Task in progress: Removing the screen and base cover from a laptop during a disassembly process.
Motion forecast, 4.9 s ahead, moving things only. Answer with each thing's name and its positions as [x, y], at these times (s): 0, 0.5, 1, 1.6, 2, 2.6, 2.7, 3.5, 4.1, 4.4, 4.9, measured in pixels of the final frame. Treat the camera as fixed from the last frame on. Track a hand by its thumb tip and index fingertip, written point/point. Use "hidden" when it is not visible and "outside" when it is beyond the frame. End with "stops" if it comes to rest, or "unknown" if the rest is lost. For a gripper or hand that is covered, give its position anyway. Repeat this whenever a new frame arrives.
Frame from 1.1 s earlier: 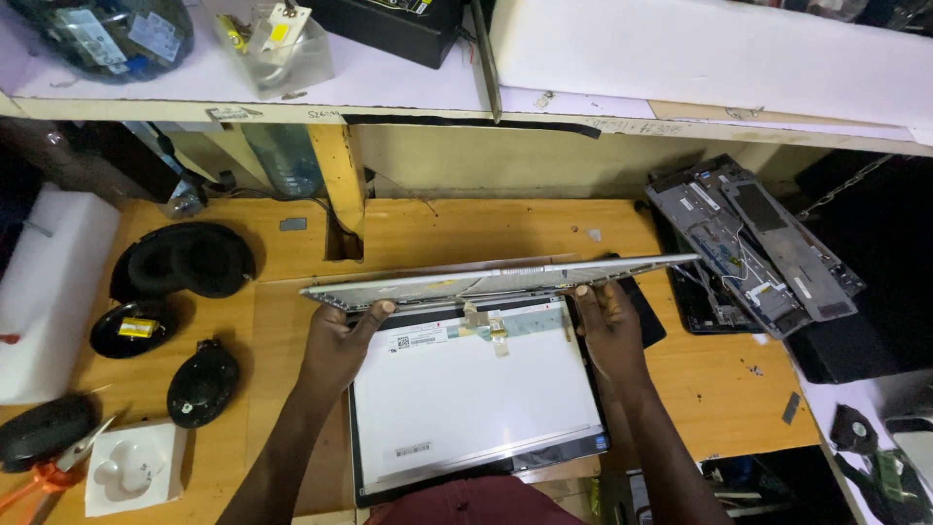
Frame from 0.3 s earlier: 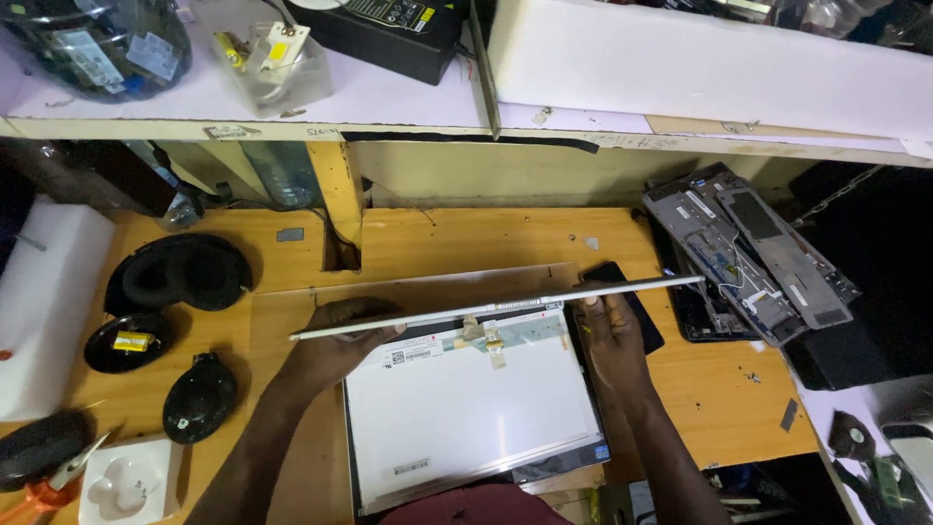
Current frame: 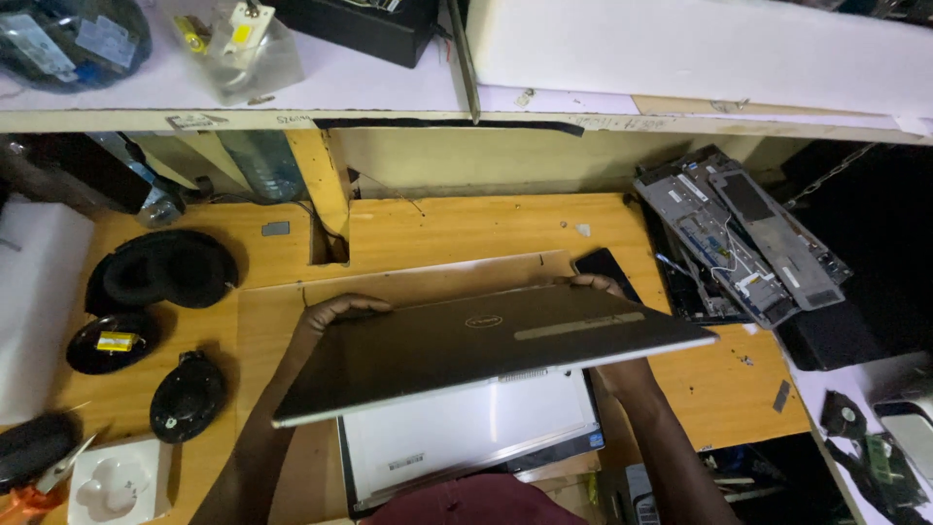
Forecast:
dark grey Dell laptop: [478, 365] [475, 364] [480, 358] [482, 389] [464, 323] [461, 350] [463, 362] [475, 369] [471, 345] [470, 354] [452, 368]
thin white and black antenna wires: hidden hidden hidden hidden hidden hidden hidden hidden [504, 312] [514, 322] [517, 353]
left hand: [367, 323]/[380, 304] [339, 315]/[352, 316] [339, 319]/[352, 299] [372, 305]/[359, 303] [353, 284]/[310, 232] [357, 376]/[301, 321] [359, 391]/[301, 337] [361, 409]/[358, 339] [356, 400]/[378, 372] [371, 422]/[384, 387] [365, 443]/[382, 411]
right hand: [598, 290]/[579, 278] [589, 305]/[591, 283] [652, 287]/[592, 296] [569, 309]/[563, 293] [583, 284]/[597, 259] [589, 348]/[622, 317] [590, 361]/[628, 336] [588, 383]/[617, 353] [597, 376]/[610, 344] [655, 363]/[649, 329] [550, 386]/[559, 390]

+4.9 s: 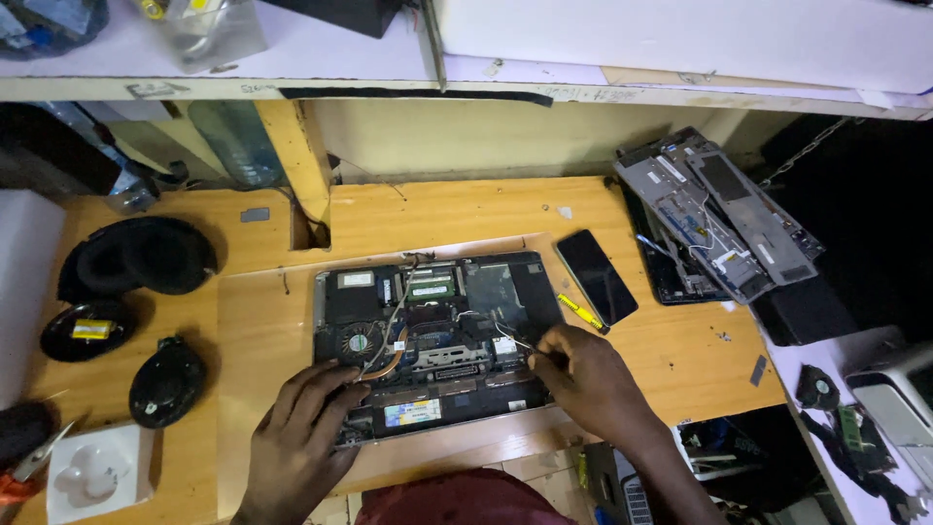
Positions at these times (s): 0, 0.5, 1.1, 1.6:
thin white and black antenna wires: [499, 330] [505, 348] [575, 285] [538, 316]
left hand: [348, 421]/[364, 388] [362, 425]/[370, 392] [363, 421]/[366, 392] [383, 412]/[368, 364]
right hand: [532, 361]/[540, 365] [524, 362]/[534, 374] [570, 324]/[561, 331] [568, 357]/[557, 352]

